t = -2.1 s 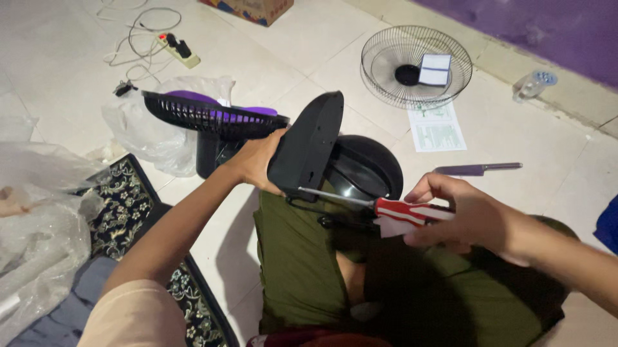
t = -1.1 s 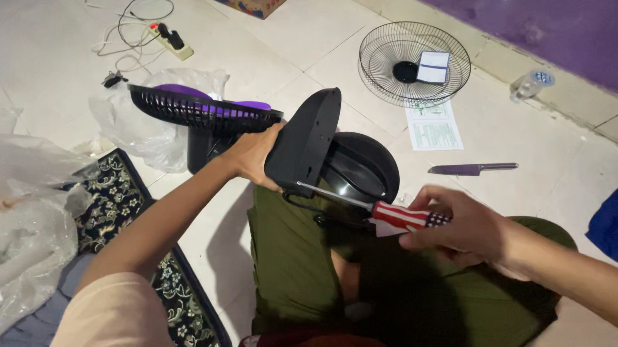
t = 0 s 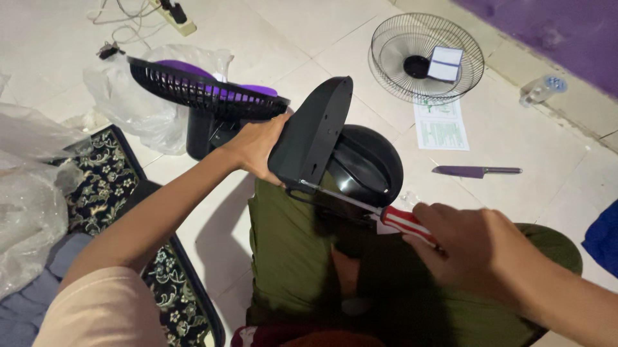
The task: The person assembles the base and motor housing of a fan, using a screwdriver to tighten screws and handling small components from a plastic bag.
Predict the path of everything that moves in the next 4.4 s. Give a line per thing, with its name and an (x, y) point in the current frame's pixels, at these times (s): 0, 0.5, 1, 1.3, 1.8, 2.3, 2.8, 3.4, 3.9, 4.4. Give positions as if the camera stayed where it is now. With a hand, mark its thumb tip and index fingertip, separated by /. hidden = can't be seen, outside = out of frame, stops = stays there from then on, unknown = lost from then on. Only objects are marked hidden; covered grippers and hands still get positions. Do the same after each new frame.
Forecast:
black fan body with purple blades: (270, 125) (273, 120) (275, 120) (279, 116) (277, 116) (276, 118) (272, 124) (261, 131) (273, 128) (281, 124)
flag-pattern screwdriver: (391, 216) (390, 217) (495, 146) (424, 161) (405, 177) stops
small clear plastic screw bag: (409, 200) (409, 200) (409, 200) (409, 200) (434, 191) (432, 193) (422, 198) (421, 203) (424, 193) hidden
left hand: (282, 186)/(290, 114) (283, 183)/(294, 114) (277, 186)/(282, 101) (279, 190)/(280, 111) (281, 185)/(284, 118) (300, 171)/(292, 120) (299, 182)/(285, 132) (299, 198)/(283, 155) (287, 179)/(285, 167) (275, 174)/(281, 163)
right hand: (411, 243)/(420, 225) (400, 214)/(400, 238) (492, 163)/(500, 167) (421, 173)/(431, 166) (439, 178)/(442, 174) (439, 182)/(440, 185) (425, 188)/(429, 191) (417, 198)/(420, 194) (423, 178)/(425, 180) (409, 159)/(411, 150)

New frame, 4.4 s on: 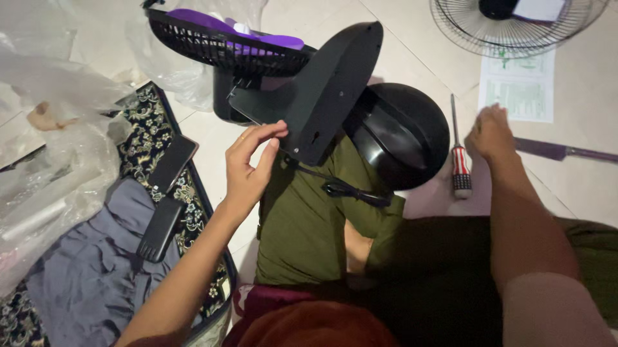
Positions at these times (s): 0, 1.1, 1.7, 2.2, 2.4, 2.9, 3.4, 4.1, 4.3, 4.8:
black fan body with purple blades: (285, 87) (283, 89) (301, 79) (295, 81) (291, 83) (287, 81) (282, 78) (273, 82) stops
flag-pattern screwdriver: (459, 152) (459, 152) (459, 152) (459, 152) (459, 152) (459, 152) (463, 146) (436, 219) (403, 231) (396, 228)
small silver screw: hidden hidden (324, 148) (320, 149) (318, 149) (316, 149) (315, 149) (308, 152) stops
white instruction sheet: (518, 85) (497, 92) stops
left hand: (278, 143)/(284, 131) (317, 184)/(297, 112) (320, 162)/(321, 63) (318, 164)/(319, 64) (317, 164)/(316, 66) (314, 162)/(316, 118) (312, 157)/(308, 151) (306, 161)/(301, 153) stops
right hand: (476, 125)/(481, 114) (405, 115)/(405, 113) (331, 152)/(335, 148) (323, 149)/(329, 145) (321, 149)/(329, 142) (321, 146)/(330, 144) (455, 164)/(477, 159) (451, 256)/(461, 236) (421, 265)/(429, 235) (417, 262)/(424, 233)

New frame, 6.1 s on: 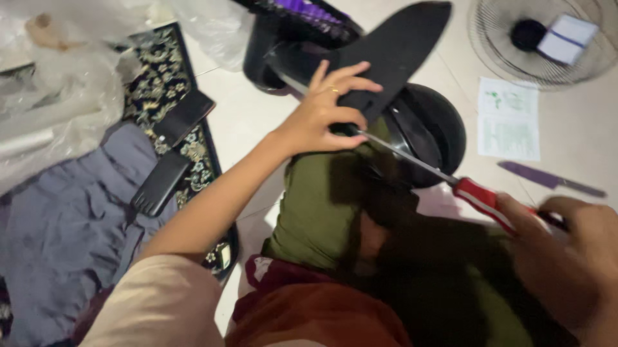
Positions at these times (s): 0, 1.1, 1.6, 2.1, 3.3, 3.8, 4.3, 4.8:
black fan body with purple blades: (343, 53) (321, 67) (321, 67) (321, 67) (361, 48) (362, 51) (359, 47) (358, 47)
flag-pattern screwdriver: (468, 191) hidden hidden (437, 182) (462, 193) (473, 189) (451, 191) (455, 185)
small silver screw: (360, 132) hidden hidden hidden (388, 134) (399, 138) (387, 134) (381, 135)
left hand: (358, 141)/(352, 134) (271, 82)/(269, 70) (198, 132)/(187, 116) (197, 99)/(179, 88) (403, 85)/(410, 15) (405, 87)/(413, 17) (402, 88)/(410, 18) (400, 91)/(409, 22)

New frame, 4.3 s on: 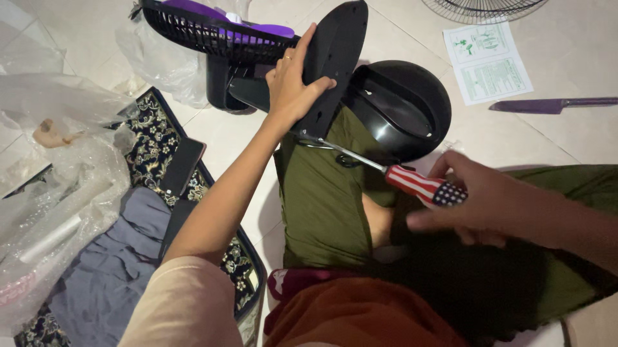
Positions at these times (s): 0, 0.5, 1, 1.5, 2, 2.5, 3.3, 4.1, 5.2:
left hand: (332, 89)/(311, 26) (333, 92)/(313, 29) (332, 91)/(312, 29) (331, 91)/(312, 30) (333, 89)/(313, 29) (329, 89)/(309, 30) (329, 91)/(310, 34) (328, 90)/(309, 34) (334, 67)/(303, 45)
right hand: (428, 194)/(440, 180) (432, 178)/(440, 178) (432, 198)/(432, 170) (429, 178)/(427, 184) (439, 197)/(426, 174) (432, 184)/(429, 190) (423, 192)/(426, 178) (418, 192)/(427, 176) (411, 179)/(419, 181)

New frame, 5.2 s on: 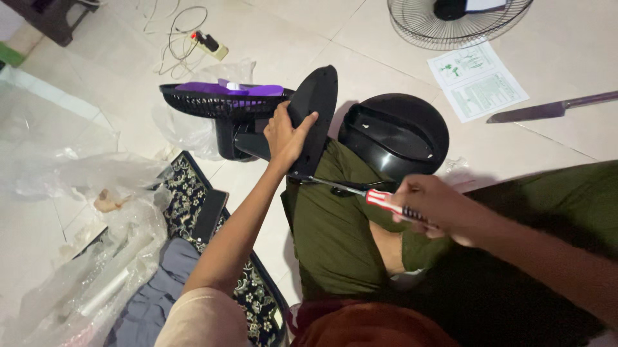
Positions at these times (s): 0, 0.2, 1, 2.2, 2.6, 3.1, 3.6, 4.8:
left hand: (315, 116)/(289, 103) (314, 116)/(288, 104) (314, 115)/(288, 104) (312, 112)/(285, 103) (312, 109)/(283, 99) (308, 106)/(281, 93) (310, 108)/(282, 97) (310, 111)/(283, 99)
right hand: (391, 204)/(401, 205) (398, 204)/(401, 197) (393, 210)/(398, 199) (400, 222)/(398, 204) (403, 217)/(405, 196) (388, 207)/(395, 205) (402, 219)/(402, 203) (397, 193)/(402, 190)

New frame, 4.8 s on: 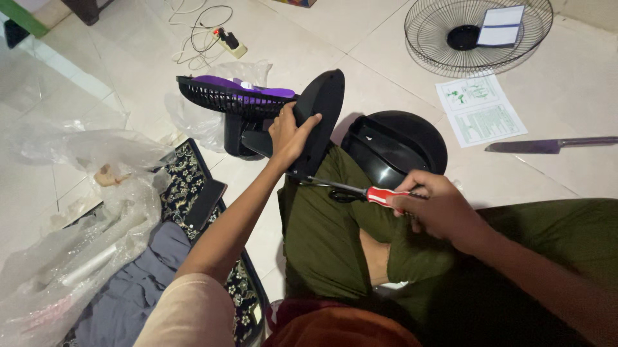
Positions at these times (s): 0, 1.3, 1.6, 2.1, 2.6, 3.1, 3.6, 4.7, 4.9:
black fan body with purple blades: (275, 118) (261, 121) (254, 118) (260, 120) (261, 122) stops
flag-pattern screwdriver: (376, 195) (405, 208) (376, 203) (363, 195) (366, 175) (365, 169) (365, 166) (360, 163) (363, 167)
left hand: (319, 117)/(295, 103) (318, 182)/(301, 132) (315, 154)/(289, 125) (319, 156)/(295, 126) stops
right hand: (393, 204)/(398, 202) (420, 234)/(421, 200) (394, 227)/(392, 196) (381, 219)/(378, 190) (391, 195)/(377, 167) (390, 190)/(374, 159) (379, 173)/(391, 171) (380, 177)/(384, 161) (388, 181)/(376, 162)

